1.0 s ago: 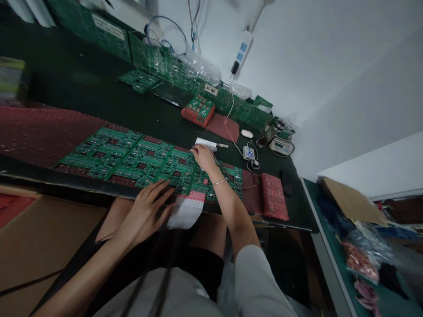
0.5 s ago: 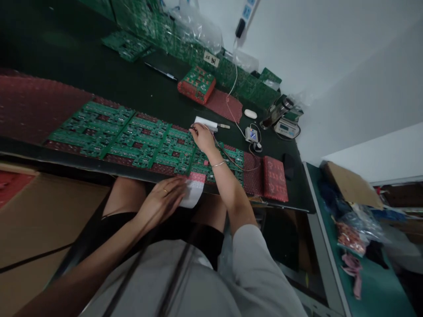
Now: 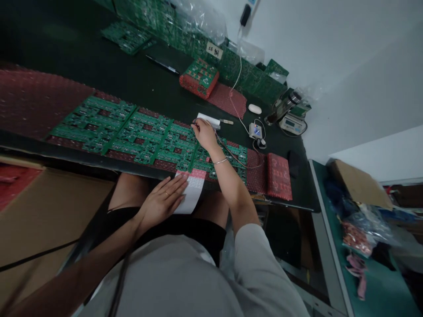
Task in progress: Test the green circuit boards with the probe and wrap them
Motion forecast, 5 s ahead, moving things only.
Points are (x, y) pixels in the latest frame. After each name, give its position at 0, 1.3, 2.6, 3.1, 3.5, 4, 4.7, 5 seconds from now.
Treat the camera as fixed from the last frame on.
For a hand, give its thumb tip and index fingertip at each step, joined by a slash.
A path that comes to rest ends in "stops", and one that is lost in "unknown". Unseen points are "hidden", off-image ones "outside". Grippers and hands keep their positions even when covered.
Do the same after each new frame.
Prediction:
test probe with thin white cable: (194, 123) (197, 125) (185, 149) (185, 148) (186, 149) (185, 149) (183, 145) (172, 138)
left hand: (180, 195)/(191, 183) (187, 134)/(188, 137) (158, 158)/(166, 151) (171, 182)/(175, 179) (174, 183)/(178, 185) (179, 162)/(182, 165) (182, 176)/(186, 168) (182, 176)/(187, 169)
right hand: (190, 124)/(191, 125) (196, 120)/(198, 127) (180, 150)/(182, 153) (180, 151)/(183, 153) (181, 151)/(183, 153) (180, 150)/(183, 152) (179, 145)/(180, 148) (172, 141)/(168, 143)

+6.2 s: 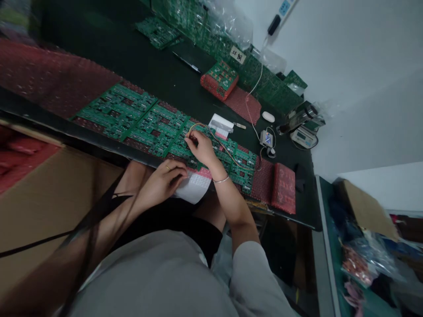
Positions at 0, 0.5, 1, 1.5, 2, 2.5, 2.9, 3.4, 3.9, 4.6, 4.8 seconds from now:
test probe with thin white cable: (187, 135) (204, 128) (205, 129) (206, 130) (188, 109) (179, 109) (180, 109) (180, 108) (181, 108) (184, 106) (184, 107)
left hand: (184, 175)/(188, 177) (184, 130)/(184, 133) (186, 131)/(186, 133) (189, 143)/(191, 136) (175, 148)/(171, 132) (170, 168)/(172, 154) (181, 175)/(186, 170) (192, 181)/(194, 183) (173, 144)/(175, 147) (172, 119)/(174, 122) (168, 122)/(176, 121)
right hand: (184, 137)/(185, 138) (202, 127)/(201, 130) (203, 129)/(203, 131) (204, 129)/(203, 132) (183, 105)/(183, 109) (175, 107)/(178, 112) (174, 107)/(179, 113) (174, 107)/(178, 110) (174, 106)/(178, 111) (179, 105)/(181, 110) (179, 106)/(181, 110)

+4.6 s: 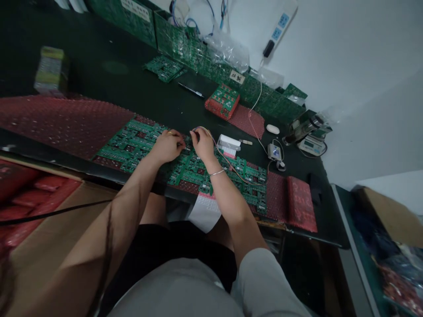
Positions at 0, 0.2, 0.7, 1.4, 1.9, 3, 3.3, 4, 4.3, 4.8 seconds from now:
test probe with thin white cable: (193, 131) (194, 131) (179, 154) (177, 158) (177, 157) (178, 156) (178, 155) (165, 149) (162, 149) (165, 148)
left hand: (183, 144)/(184, 146) (180, 148)/(186, 146) (161, 156)/(172, 146) (188, 204)/(193, 200) (208, 207)/(211, 208) (169, 173)/(170, 176) (169, 173)/(172, 174) (176, 190)/(178, 178) (176, 191)/(178, 178) (196, 203)/(199, 198)
right hand: (189, 130)/(191, 135) (189, 131)/(191, 135) (173, 157)/(177, 161) (168, 161)/(175, 162) (170, 160)/(175, 160) (172, 157)/(176, 159) (172, 157)/(176, 159) (160, 151)/(159, 154) (160, 152)/(157, 155) (160, 150)/(164, 152)

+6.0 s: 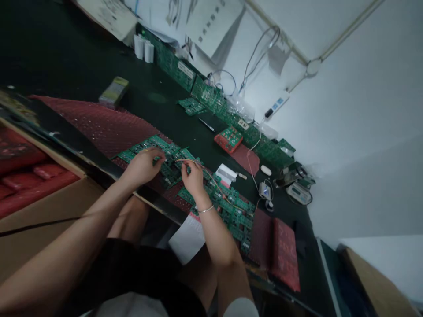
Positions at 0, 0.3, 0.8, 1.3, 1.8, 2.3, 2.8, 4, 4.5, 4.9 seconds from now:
test probe with thin white cable: (181, 161) (174, 158) (196, 162) (196, 162) (195, 162) (195, 161) (202, 163) (175, 142) stops
left hand: (164, 159)/(164, 161) (162, 177)/(163, 180) (174, 158)/(175, 161) (175, 159)/(175, 162) (174, 165)/(176, 157) (177, 170)/(179, 164) (179, 182)/(177, 169) (142, 164)/(133, 149) stops
right hand: (182, 165)/(179, 162) (172, 159)/(172, 158) (197, 160)/(194, 164) (196, 162)/(194, 164) (196, 162)/(193, 165) (195, 162)/(193, 164) (207, 160)/(205, 163) (171, 140)/(174, 145) stops

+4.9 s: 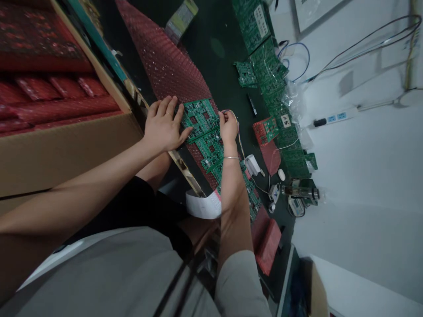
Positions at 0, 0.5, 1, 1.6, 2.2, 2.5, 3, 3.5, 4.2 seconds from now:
test probe with thin white cable: (221, 113) (224, 112) (225, 112) (236, 119) (222, 124) (217, 123) (213, 123) (217, 120) (198, 124)
left hand: (196, 127)/(186, 105) (216, 214)/(218, 217) (221, 211)/(220, 214) (205, 118)/(204, 118) (206, 113)/(204, 115) (207, 114)/(204, 115) (208, 114)/(205, 114) (204, 104)/(204, 105) (182, 114)/(182, 117)
right hand: (219, 109)/(219, 114) (222, 111)/(224, 117) (221, 112)/(226, 119) (239, 118)/(233, 120) (222, 123)/(218, 126) (214, 122)/(212, 125) (210, 124)/(211, 126) (215, 118)/(212, 122) (195, 120)/(196, 127)

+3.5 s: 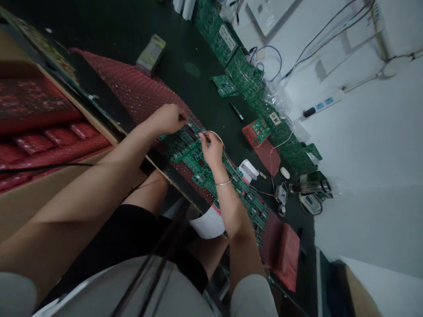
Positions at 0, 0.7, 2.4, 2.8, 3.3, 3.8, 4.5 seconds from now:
test probe with thin white cable: (200, 134) (179, 141) (168, 163) (179, 135) (174, 124) (169, 126) (170, 128)
left hand: (184, 121)/(186, 122) (164, 136)/(166, 138) (169, 142)/(170, 145) (160, 129)/(163, 130) (158, 129)/(162, 130) (158, 128)/(162, 129) (181, 125)/(184, 127)
right hand: (197, 132)/(197, 137) (177, 139)/(182, 145) (164, 164)/(166, 163) (183, 133)/(183, 139) (176, 127)/(175, 127) (170, 125)/(176, 131) (175, 128)/(180, 135)

